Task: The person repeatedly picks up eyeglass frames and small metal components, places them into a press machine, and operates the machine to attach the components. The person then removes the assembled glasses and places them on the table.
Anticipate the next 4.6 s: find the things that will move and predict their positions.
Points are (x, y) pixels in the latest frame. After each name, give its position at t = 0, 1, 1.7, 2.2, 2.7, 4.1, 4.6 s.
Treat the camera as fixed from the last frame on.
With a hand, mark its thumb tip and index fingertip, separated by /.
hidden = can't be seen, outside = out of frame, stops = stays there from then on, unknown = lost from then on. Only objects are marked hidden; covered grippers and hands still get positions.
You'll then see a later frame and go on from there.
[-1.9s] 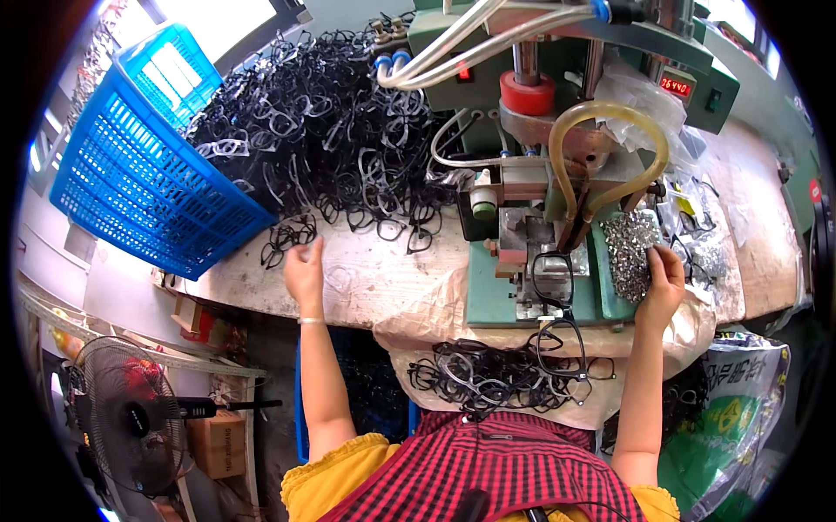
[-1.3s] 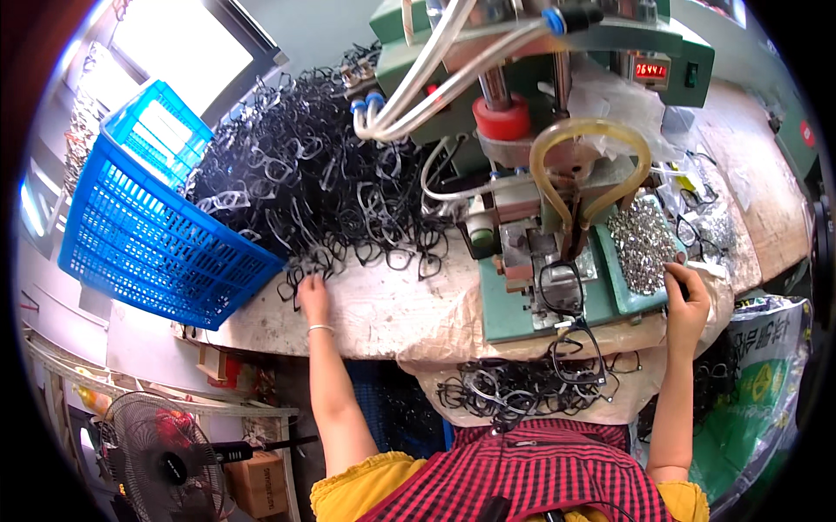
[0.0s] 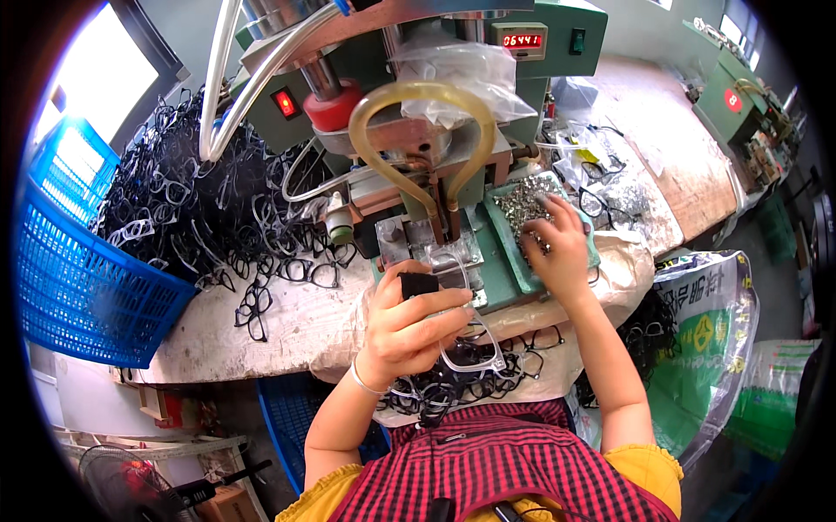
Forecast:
black eyeglass frame: (252, 311) (272, 295) (287, 292) (469, 311) (461, 317) (461, 317) hidden
black eyeglass frame: hidden hidden hidden (283, 297) (283, 297) (306, 299) (420, 294)
left hand: (459, 325)/(469, 315) (263, 297)/(259, 305) (264, 307)/(266, 286) (463, 326)/(469, 314) (401, 359)/(389, 348) (263, 338)/(263, 317) (415, 334)/(412, 320)
right hand: (531, 236)/(531, 228) (572, 242)/(571, 231) (456, 242)/(472, 195) (542, 239)/(545, 228) (555, 221)/(556, 215) (452, 248)/(474, 195) (503, 247)/(510, 231)

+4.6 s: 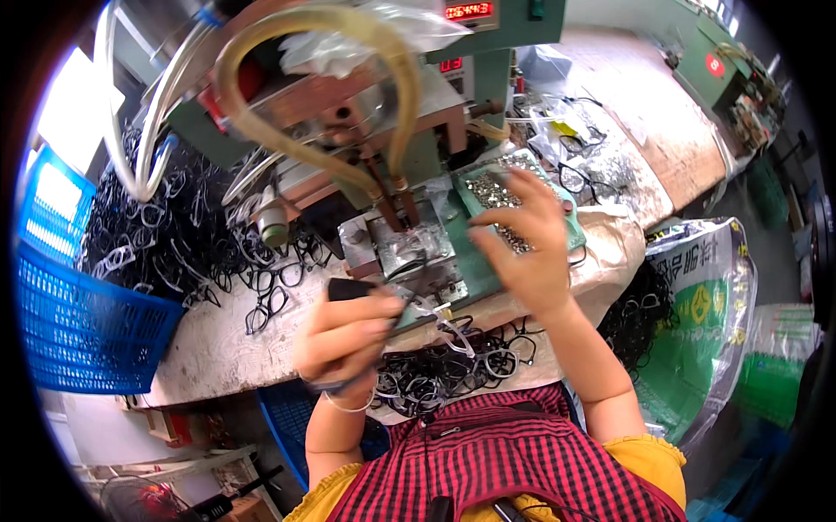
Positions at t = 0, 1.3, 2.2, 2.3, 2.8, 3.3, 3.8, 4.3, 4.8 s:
black eyeglass frame: (385, 298) (434, 311) (434, 311) (434, 311) hidden hidden hidden hidden hidden
black eyeglass frame: (266, 308) (266, 308) (265, 287) (264, 288) (256, 288) (433, 311) stops
black eyeglass frame: hidden hidden hidden hidden (286, 324) (286, 324) (286, 324) (281, 316) (276, 308)
left hand: (384, 341)/(378, 327) (485, 391)/(472, 346) (266, 291)/(258, 290) (265, 290)/(257, 290) (235, 293)/(239, 281) (436, 326)/(441, 310) (212, 337)/(201, 316) (252, 296)/(249, 301) (260, 303)/(264, 305)
right hand: (478, 235)/(483, 217) (535, 204)/(532, 195) (477, 231)/(473, 211) (452, 228)/(450, 202) (417, 243)/(426, 190) (526, 221)/(526, 212) (440, 323)/(436, 315) (428, 334)/(425, 325) (532, 219)/(530, 209)

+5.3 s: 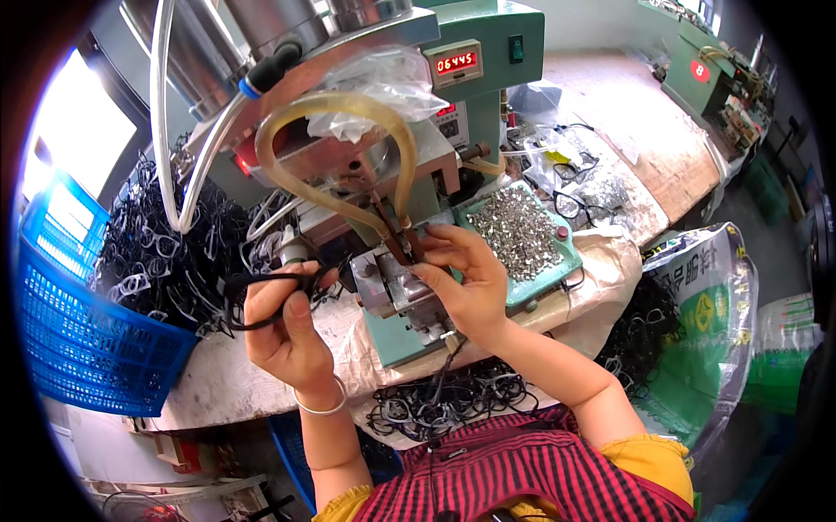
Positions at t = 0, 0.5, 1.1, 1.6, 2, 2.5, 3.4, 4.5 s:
black eyeglass frame: (277, 290) (438, 338) (436, 336) (436, 336) (436, 336) (436, 336) hidden hidden
black eyeglass frame: hidden (295, 311) (295, 311) (301, 326) (306, 337) (276, 328) (436, 334) (436, 334)
left hand: (295, 295)/(293, 278) (443, 347)/(447, 335) (486, 512)/(523, 495) (297, 288)/(281, 284) (304, 332)/(302, 333) (286, 328)/(287, 298) (403, 362)/(405, 349) (304, 317)/(306, 314)
right hand: (420, 270)/(430, 230) (506, 247)/(509, 229) (517, 236)/(519, 224) (509, 223)/(507, 217) (516, 261)/(514, 252) (424, 267)/(428, 227) (514, 226)/(507, 217) (443, 263)/(447, 230)

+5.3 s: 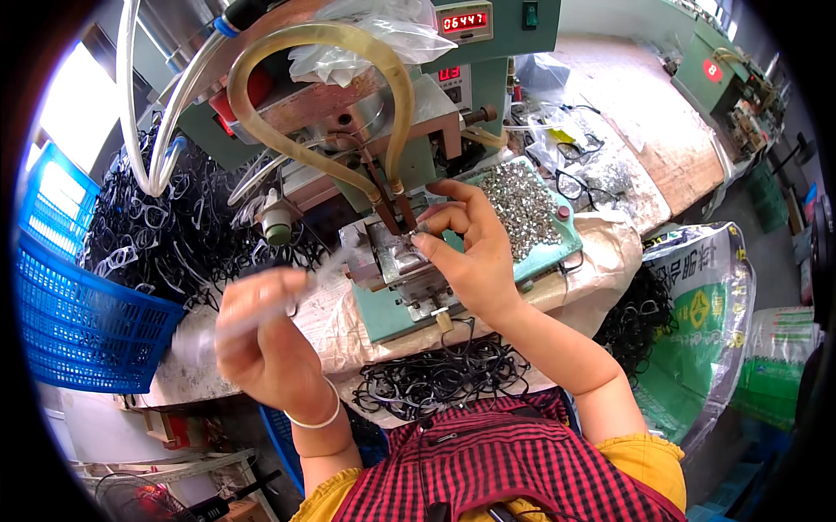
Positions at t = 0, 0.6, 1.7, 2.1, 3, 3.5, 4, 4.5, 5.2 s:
clear eyeglass frame: (268, 307) (268, 271) (277, 243) (308, 292) (431, 308) (431, 308) (431, 308) (431, 308) hidden
small bunch of eyeglass frames: (441, 376) (441, 376) (441, 376) (441, 376) (453, 369) (619, 338) (627, 326) stops
black eyeglass frame: hidden hidden hidden hidden (272, 310) (272, 310) (275, 309) (259, 305) (236, 329)
left hand: (270, 314)/(266, 281) (278, 279)/(283, 266) (267, 252)/(271, 232) (333, 292)/(332, 282) (381, 407)/(359, 377) (585, 412)/(605, 376) (270, 315)/(267, 305) (265, 304)/(260, 297) (237, 313)/(235, 318)
right hand: (422, 239)/(435, 189) (505, 212)/(509, 205) (414, 242)/(429, 191) (425, 268)/(427, 202) (523, 203)/(523, 194) (548, 208)/(543, 198) (434, 227)/(438, 192) (415, 241)/(424, 194) (476, 345)/(473, 340)

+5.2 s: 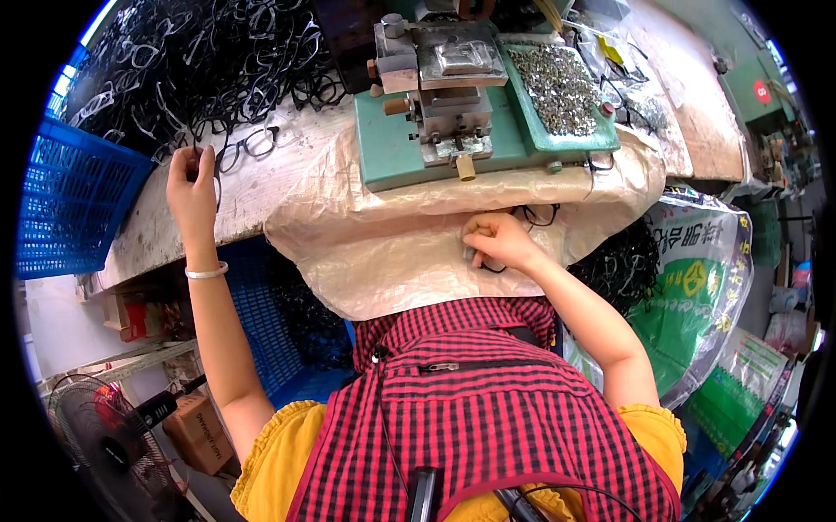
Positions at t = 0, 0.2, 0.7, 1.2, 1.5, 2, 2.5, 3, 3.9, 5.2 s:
black eyeglass frame: (202, 167) (224, 169) (239, 166) (259, 173) (268, 167) (279, 163) (335, 181) (477, 146) (505, 255) (505, 255)
black eyeglass frame: (247, 149) (247, 149) (247, 149) (247, 149) (247, 149) (247, 149) (247, 149) (247, 149) (249, 151) outside
left hand: (208, 149)/(204, 157) (219, 149)/(220, 158) (231, 165)/(233, 168) (253, 173)/(253, 169) (268, 172)/(271, 162) (283, 165)/(286, 153) (354, 178)/(348, 161) (481, 143)/(500, 121) (244, 162)/(244, 145) outside
right hand: (476, 230)/(473, 225) (484, 216)/(482, 206) (472, 211)/(473, 195) (461, 223)/(455, 215) (464, 218)/(458, 198) (449, 220)/(442, 204) (445, 222)/(444, 206) (613, 89)/(611, 83) outside (464, 52)/(488, 7)

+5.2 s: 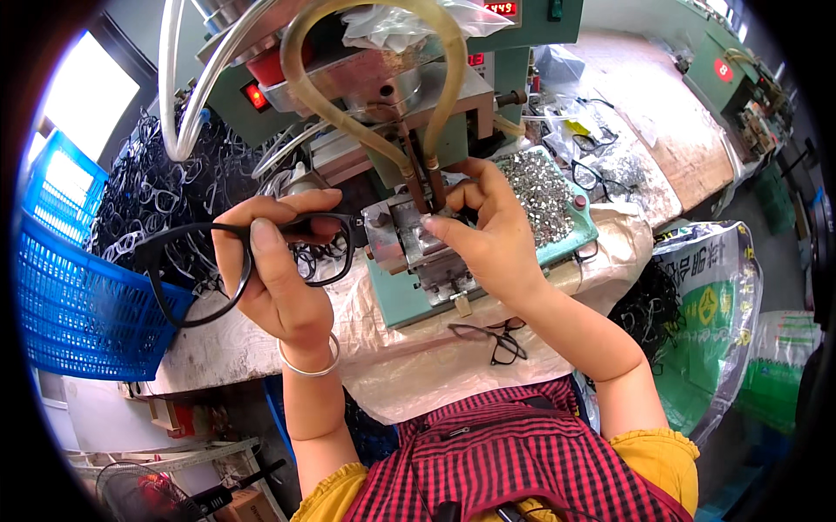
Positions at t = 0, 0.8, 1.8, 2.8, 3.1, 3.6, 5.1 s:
black eyeglass frame: (248, 258) (256, 262) (257, 261) (452, 296) stops
black eyeglass frame: hidden hidden hidden (274, 301) (274, 301) (297, 292) (456, 297)
left hand: (251, 222)/(278, 209) (249, 234)/(275, 218) (272, 235)/(302, 222) (273, 473)/(300, 476) outside (292, 268)/(295, 280) (349, 319)/(329, 306)
right hand: (436, 227)/(448, 170) (443, 227)/(447, 209) (456, 231)/(459, 179) (546, 196)/(544, 189) (524, 193)/(524, 184) (527, 233)/(526, 221) (584, 200)/(581, 196)

